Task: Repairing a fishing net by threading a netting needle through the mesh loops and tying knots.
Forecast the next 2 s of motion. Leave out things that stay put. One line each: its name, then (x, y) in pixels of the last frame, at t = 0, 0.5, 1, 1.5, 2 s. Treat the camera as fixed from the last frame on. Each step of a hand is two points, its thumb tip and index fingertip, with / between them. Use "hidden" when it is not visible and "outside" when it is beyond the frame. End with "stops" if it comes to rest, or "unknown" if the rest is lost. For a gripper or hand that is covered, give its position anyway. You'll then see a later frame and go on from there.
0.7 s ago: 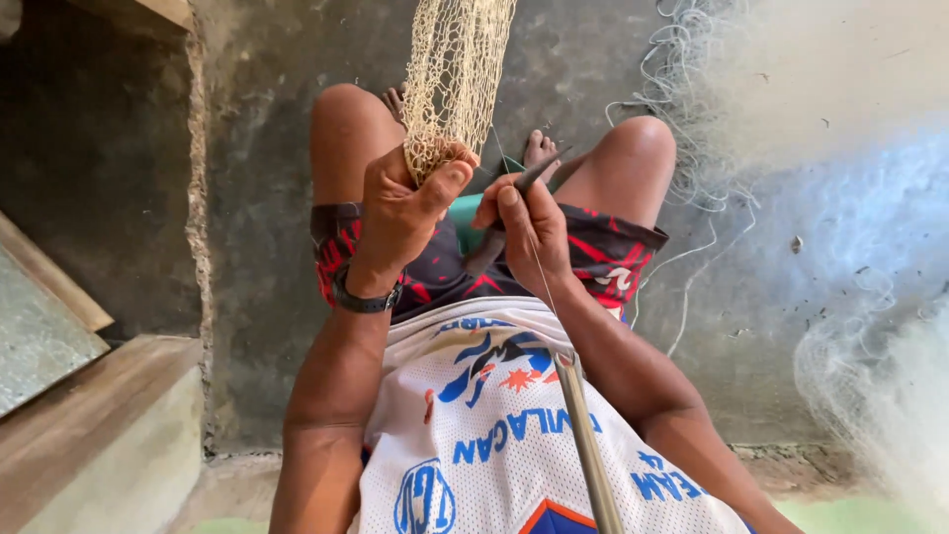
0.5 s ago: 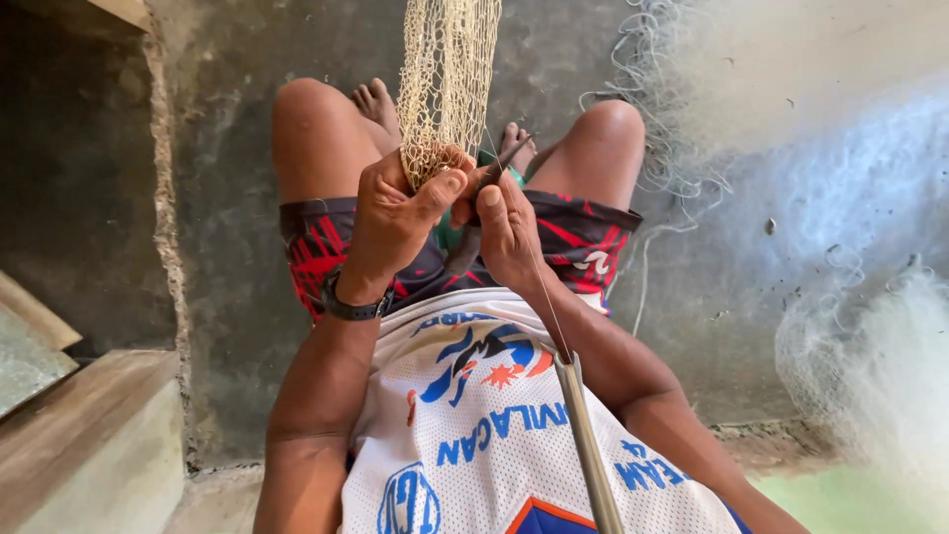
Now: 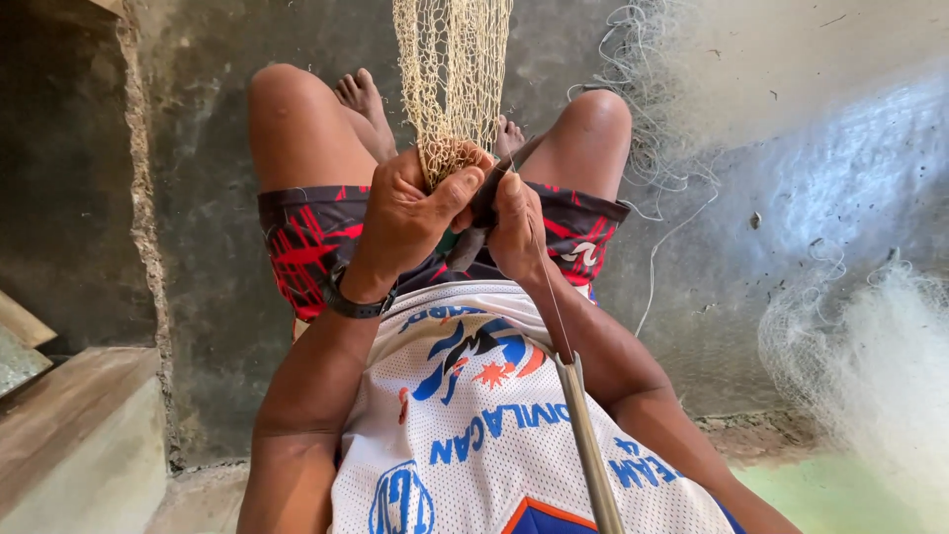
small dark knife: (483, 208) (484, 218) (487, 222) (492, 226) (503, 267)
left hand: (480, 166)/(478, 204) (481, 174)/(490, 182) (480, 178)/(490, 184) (489, 182)/(491, 193) (498, 157)/(467, 170)
right hand: (508, 176)/(457, 219) (497, 178)/(470, 228) (500, 178)/(467, 234) (515, 183)/(474, 231) (559, 201)/(522, 257)

